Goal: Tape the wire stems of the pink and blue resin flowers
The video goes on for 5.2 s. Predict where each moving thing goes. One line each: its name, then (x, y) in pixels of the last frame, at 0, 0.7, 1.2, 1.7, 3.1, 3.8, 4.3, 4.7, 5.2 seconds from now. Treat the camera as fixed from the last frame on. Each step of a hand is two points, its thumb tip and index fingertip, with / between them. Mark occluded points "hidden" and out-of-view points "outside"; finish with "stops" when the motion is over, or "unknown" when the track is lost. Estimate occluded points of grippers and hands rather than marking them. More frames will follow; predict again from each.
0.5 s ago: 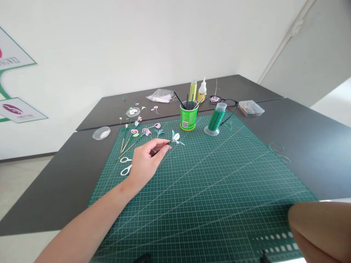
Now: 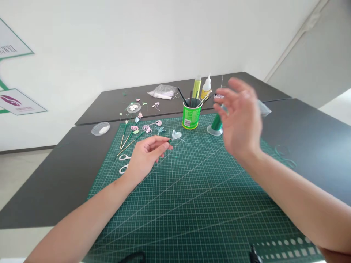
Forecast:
pale blue flower sprig on a black stick: (170, 140) (170, 139) (184, 164) (185, 169) (187, 168) (183, 164) (181, 162) (178, 153) (170, 144)
left hand: (171, 144)/(170, 142) (171, 142)/(169, 142) (183, 166)/(183, 169) (185, 170)/(181, 175) (188, 172)/(183, 170) (183, 168)/(179, 167) (182, 166)/(177, 167) (178, 156)/(176, 158) (171, 148)/(169, 144)
right hand: (227, 96)/(216, 88) (177, 150)/(174, 152) (187, 140)/(180, 143) (184, 139)/(180, 141) (182, 138)/(178, 140) (181, 139)/(178, 140) (182, 139)/(177, 140) (178, 145)/(176, 147) (178, 156)/(178, 159)

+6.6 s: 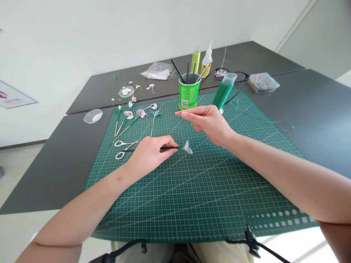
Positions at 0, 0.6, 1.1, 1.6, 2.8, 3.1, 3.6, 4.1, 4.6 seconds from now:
pale blue flower sprig on a black stick: (177, 148) (179, 149) (179, 147) (175, 138) (166, 127) (163, 124) (165, 126) (168, 128) (164, 127)
left hand: (175, 150)/(176, 152) (178, 152)/(178, 153) (176, 149)/(177, 151) (172, 140)/(175, 142) (165, 131)/(167, 123) (164, 129)/(165, 125) (170, 131)/(164, 129) (173, 132)/(167, 130) (169, 131)/(164, 129)
right hand: (179, 115)/(176, 116) (179, 116)/(175, 115) (176, 119)/(173, 121) (177, 122)/(174, 123) (175, 139)/(172, 142) (176, 143)/(173, 144) (189, 113)/(184, 113) (177, 130)/(169, 128) (171, 133)/(172, 141)

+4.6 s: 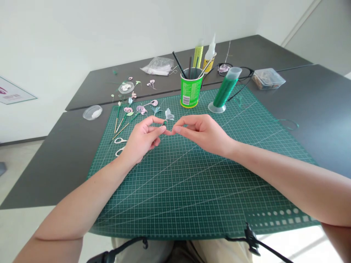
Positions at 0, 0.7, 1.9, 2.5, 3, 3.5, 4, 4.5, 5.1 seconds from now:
pale blue flower sprig on a black stick: (165, 123) (181, 149) (181, 146) (180, 145) (179, 144) (169, 125) (163, 121) (170, 135) (179, 147)
left hand: (169, 128)/(164, 126) (182, 154)/(182, 152) (182, 150)/(175, 151) (179, 149)/(175, 151) (177, 147)/(176, 148) (170, 130)/(169, 125) (164, 126)/(164, 123) (171, 137)/(171, 138) (177, 150)/(176, 152)
right hand: (172, 130)/(173, 139) (175, 123)/(172, 130) (177, 119)/(173, 125) (176, 121)/(173, 126) (176, 121)/(174, 125) (172, 125)/(174, 130) (178, 141)/(177, 144) unknown

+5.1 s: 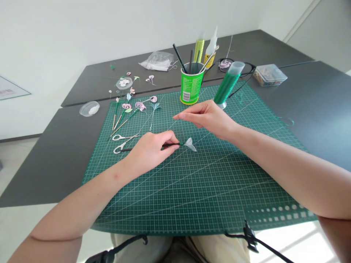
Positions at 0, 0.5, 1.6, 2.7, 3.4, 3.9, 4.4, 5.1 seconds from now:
pale blue flower sprig on a black stick: (179, 144) (179, 141) (178, 134) (174, 126) (166, 117) (173, 120) (173, 124) (163, 117)
left hand: (176, 147)/(176, 149) (177, 144)/(176, 146) (178, 138)/(177, 136) (175, 131)/(173, 127) (171, 123)/(167, 119) (174, 126)/(176, 120) (174, 127)/(175, 124) (170, 118)/(171, 128)
right hand: (176, 116)/(174, 120) (173, 120)/(175, 124) (176, 122)/(175, 126) (176, 125)/(177, 129) (185, 109)/(182, 111) (172, 122)/(170, 123) (172, 123)/(171, 123) (172, 120)/(178, 125)

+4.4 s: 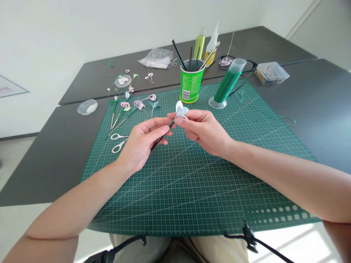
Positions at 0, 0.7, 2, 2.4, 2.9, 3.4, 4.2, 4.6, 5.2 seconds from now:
pale blue flower sprig on a black stick: (172, 123) (162, 116) (180, 146) (179, 141) (179, 139) (174, 128) (160, 117) (176, 140) (178, 142)
left hand: (173, 127)/(174, 123) (169, 117)/(170, 127) (179, 147)/(175, 151) (179, 145)/(175, 146) (178, 144)/(175, 143) (173, 131)/(170, 132) (161, 121)/(160, 123) (175, 143)/(175, 146) (176, 145)/(177, 147)
right hand: (170, 122)/(170, 122) (171, 119)/(177, 124) (173, 116)/(172, 119) (174, 119)/(174, 122) (172, 122)/(174, 124) (173, 123)/(174, 125) (177, 136)/(178, 140) (175, 124)/(175, 127) (172, 120)/(172, 123)

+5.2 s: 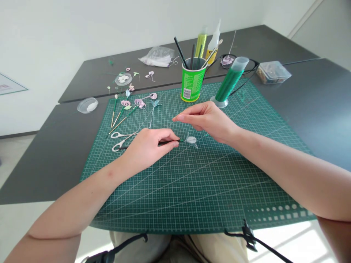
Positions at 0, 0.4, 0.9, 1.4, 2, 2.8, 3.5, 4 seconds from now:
pale blue flower sprig on a black stick: (179, 141) (179, 139) (177, 138) (177, 137) (177, 137) (176, 135) (173, 123) (168, 118)
left hand: (177, 144)/(178, 146) (178, 143)/(178, 144) (177, 143)/(176, 142) (175, 141)/(175, 141) (175, 140)/(173, 142) (174, 138)/(174, 135) (176, 132)/(171, 126) (174, 124)/(168, 120)
right hand: (173, 119)/(174, 122) (173, 119)/(174, 122) (175, 120)/(174, 123) (175, 121)/(174, 124) (174, 121)/(174, 124) (176, 120)/(175, 125) (185, 98)/(182, 117) (177, 121)/(166, 120)

